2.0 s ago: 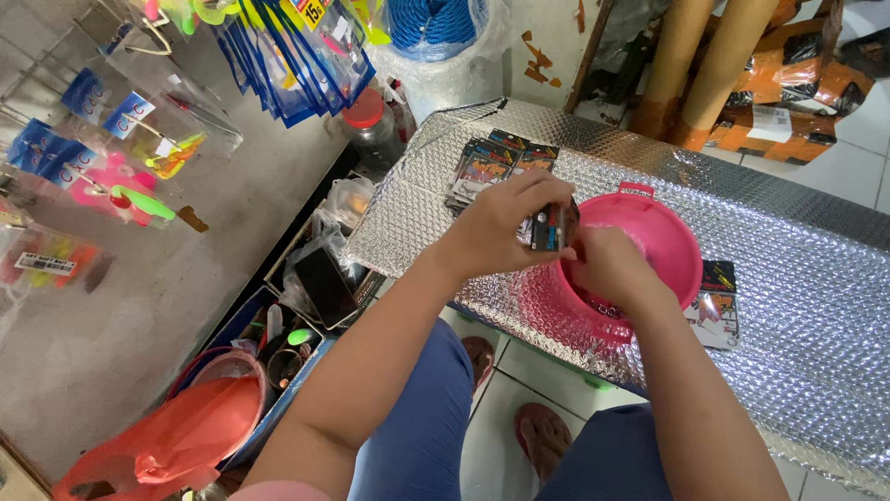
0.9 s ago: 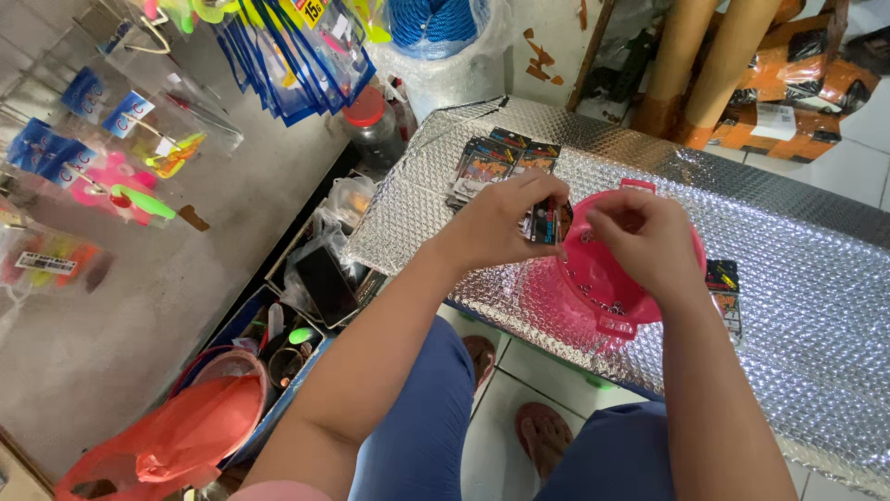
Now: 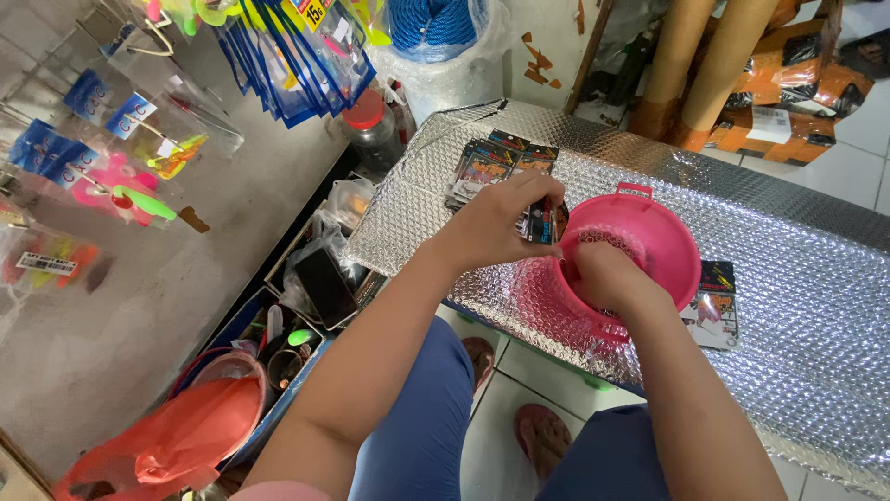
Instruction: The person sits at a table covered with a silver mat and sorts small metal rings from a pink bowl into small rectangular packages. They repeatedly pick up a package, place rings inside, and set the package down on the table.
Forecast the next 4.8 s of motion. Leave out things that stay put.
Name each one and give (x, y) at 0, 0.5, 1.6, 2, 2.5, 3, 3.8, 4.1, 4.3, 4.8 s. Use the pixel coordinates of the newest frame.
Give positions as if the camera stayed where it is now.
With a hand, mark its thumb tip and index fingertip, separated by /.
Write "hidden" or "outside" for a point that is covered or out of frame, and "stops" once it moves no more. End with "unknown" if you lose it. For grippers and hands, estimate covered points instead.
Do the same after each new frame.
small printed ring package: (544, 223) (547, 227) (530, 200) (530, 202) (543, 217) (545, 225) (538, 220) stops
left hand: (564, 255)/(567, 201) (564, 261)/(565, 207) (553, 232)/(544, 175) (552, 236)/(544, 181) (554, 251)/(557, 198) (557, 260)/(565, 201) (547, 246)/(564, 200) (545, 249)/(562, 202) stops
right hand: (578, 288)/(576, 287) (584, 221)/(584, 206) (582, 291)/(575, 289) (575, 294)/(577, 291) (585, 218)/(591, 204) (571, 222)/(569, 208) (579, 295)/(578, 291) (577, 297)/(577, 295) (577, 299)/(577, 296) (579, 224)/(582, 209)

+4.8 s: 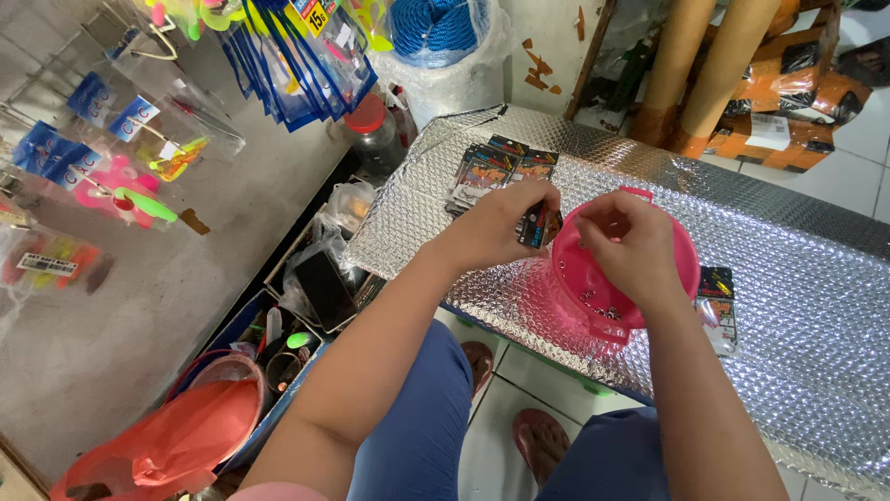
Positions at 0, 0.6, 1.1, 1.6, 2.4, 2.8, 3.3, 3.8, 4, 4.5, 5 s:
small printed ring package: (538, 225) (536, 219) (516, 204) (516, 210) (542, 232) (541, 231) stops
left hand: (546, 260)/(559, 206) (555, 254)/(550, 199) (547, 218)/(512, 182) (543, 232)/(512, 192) (552, 266)/(563, 210) (553, 270)/(558, 214) (545, 258)/(548, 205) (543, 260)/(547, 208) (545, 262)/(547, 206) stops
right hand: (578, 229)/(581, 214) (581, 230)/(580, 217) (594, 318)/(604, 296) (601, 314)/(599, 298) (564, 223)/(582, 209) (577, 218)/(597, 204) (570, 282)/(566, 263) (574, 272)/(570, 265) (589, 230)/(587, 221) (563, 232)/(560, 218) (589, 261)/(590, 250)

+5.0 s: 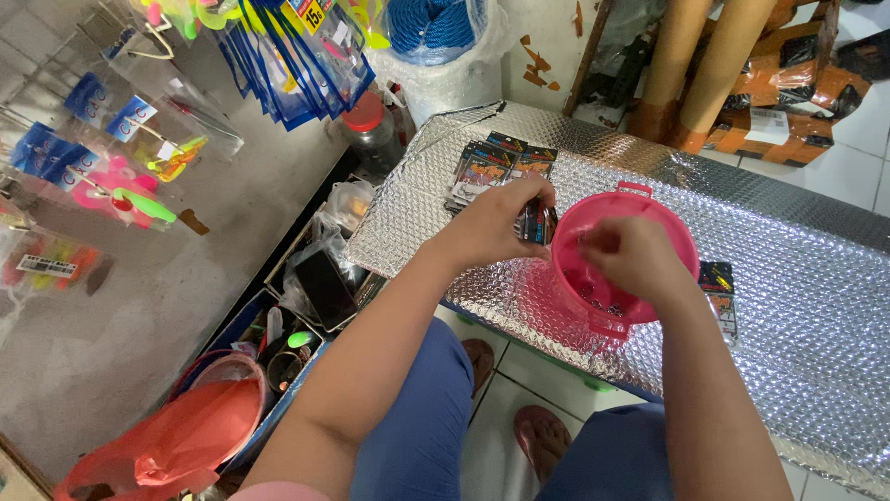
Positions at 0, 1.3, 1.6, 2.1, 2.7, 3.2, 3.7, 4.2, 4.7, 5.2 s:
right hand: (588, 258)/(590, 246) (567, 230)/(565, 215) (565, 232)/(560, 218) (589, 275)/(575, 259) (568, 291)/(569, 287) (571, 290)/(577, 287) (569, 228)/(573, 219) (585, 231)/(585, 223) (593, 306)/(587, 298) (593, 292)/(591, 285)

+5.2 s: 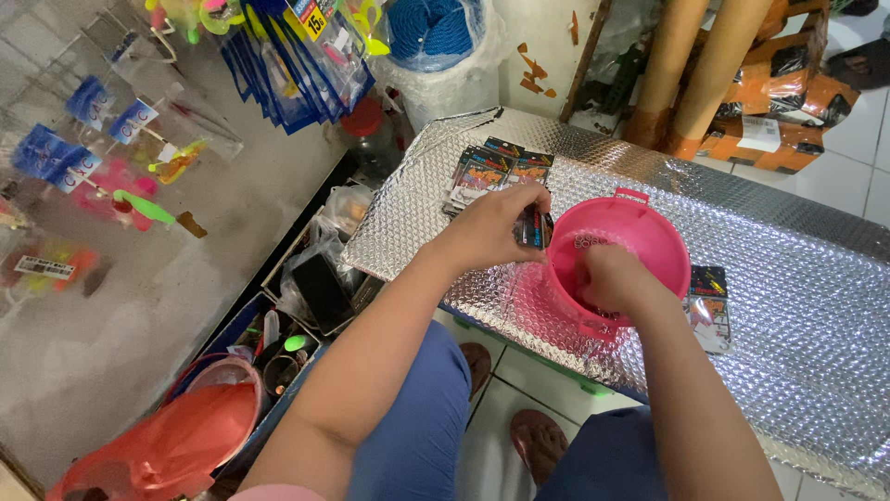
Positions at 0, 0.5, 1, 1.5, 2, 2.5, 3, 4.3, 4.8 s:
small printed ring package: (533, 228) (535, 232) (533, 224) (532, 222) (535, 229) (530, 215) (544, 218) (560, 224) (561, 224)
left hand: (542, 265)/(542, 214) (543, 270)/(548, 217) (545, 265)/(543, 211) (545, 257)/(537, 205) (546, 265)/(549, 211) (554, 249)/(534, 196) (556, 250)/(552, 171) (524, 225)/(550, 216) (523, 226)/(548, 215)
right hand: (589, 295)/(587, 288) (556, 236)/(556, 223) (588, 301)/(589, 293) (592, 307)/(582, 302) (567, 232)/(570, 211) (586, 294)/(581, 286) (551, 230)/(562, 202) (585, 220)/(589, 198) (585, 221)/(590, 199)

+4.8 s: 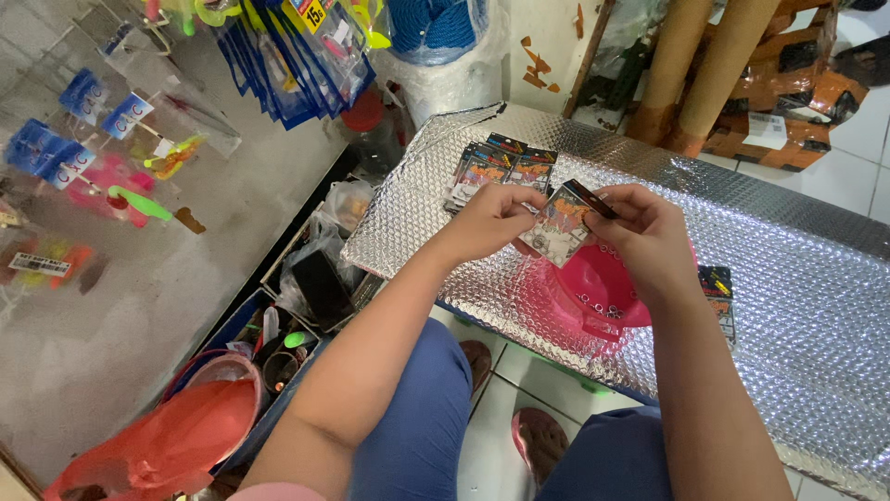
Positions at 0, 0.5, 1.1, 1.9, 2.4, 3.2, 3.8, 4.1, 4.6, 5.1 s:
small printed ring package: (565, 223) (567, 222) (552, 231) (557, 213) (488, 163) (504, 167) (497, 171) (493, 173) (485, 178) (485, 178)
small printed ring package: (719, 299) (719, 299) (719, 299) (719, 299) (719, 299) (719, 299) (704, 299) (694, 295) (652, 200) (568, 233)
left hand: (526, 224)/(551, 214) (541, 236)/(553, 222) (535, 211)/(544, 209) (554, 218)/(551, 206) (471, 163)/(455, 138) (527, 191)/(518, 185) (545, 175)/(544, 165) (543, 175)/(542, 166) (620, 272)/(608, 162) (607, 242)/(607, 169)
right hand: (589, 220)/(594, 198) (587, 219)/(594, 196) (564, 233)/(571, 222) (574, 215)/(586, 220) (599, 205)/(612, 188) (601, 215)/(615, 195) (675, 276)/(699, 263) (670, 278)/(682, 261) (670, 227)/(686, 226) (550, 265)/(585, 227)

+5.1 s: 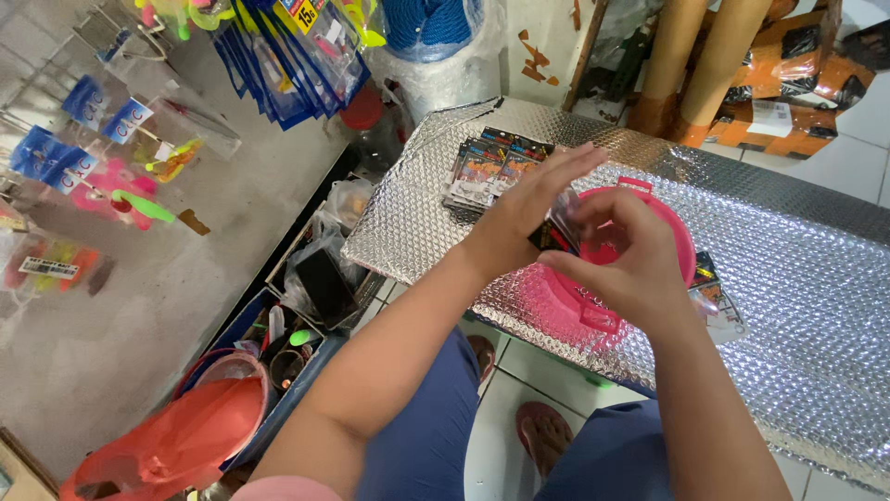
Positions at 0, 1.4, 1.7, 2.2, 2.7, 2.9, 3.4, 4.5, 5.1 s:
left hand: (600, 234)/(598, 162) (590, 225)/(611, 178) (584, 231)/(602, 185) (576, 233)/(579, 195) (569, 231)/(565, 204) (571, 232)/(564, 204) (568, 240)/(575, 203) (563, 241)/(581, 199) (562, 243)/(571, 208)
right hand: (545, 259)/(578, 220) (584, 222)/(600, 206) (596, 223)/(598, 204) (609, 266)/(590, 246) (628, 292)/(618, 275) (618, 288)/(614, 279) (615, 280)/(618, 270) (580, 225)/(579, 205) (594, 306)/(609, 278)

